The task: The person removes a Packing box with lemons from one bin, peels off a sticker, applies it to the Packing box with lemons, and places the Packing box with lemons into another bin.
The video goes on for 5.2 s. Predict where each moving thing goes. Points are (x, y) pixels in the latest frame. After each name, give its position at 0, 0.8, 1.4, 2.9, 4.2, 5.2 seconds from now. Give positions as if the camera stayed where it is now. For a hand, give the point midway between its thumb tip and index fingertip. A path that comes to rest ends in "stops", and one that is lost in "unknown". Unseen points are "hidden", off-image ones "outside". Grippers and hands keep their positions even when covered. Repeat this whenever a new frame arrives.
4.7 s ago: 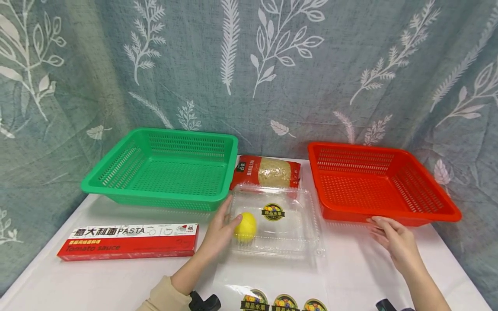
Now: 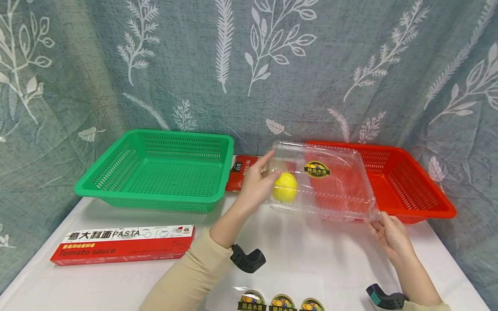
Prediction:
clear plastic box with a lemon inside: (319, 180) (344, 169) (366, 172) (360, 175) (371, 182) (370, 179)
left hand: (267, 159) (290, 152) (312, 153) (323, 163) (337, 187) unknown

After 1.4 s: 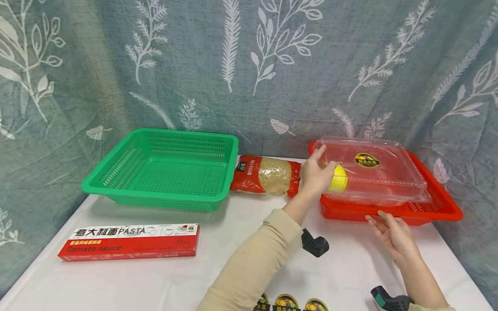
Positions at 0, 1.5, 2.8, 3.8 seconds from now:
clear plastic box with a lemon inside: (370, 171) (365, 175) (375, 182) (374, 178)
left hand: (316, 152) (327, 162) (341, 186) unknown

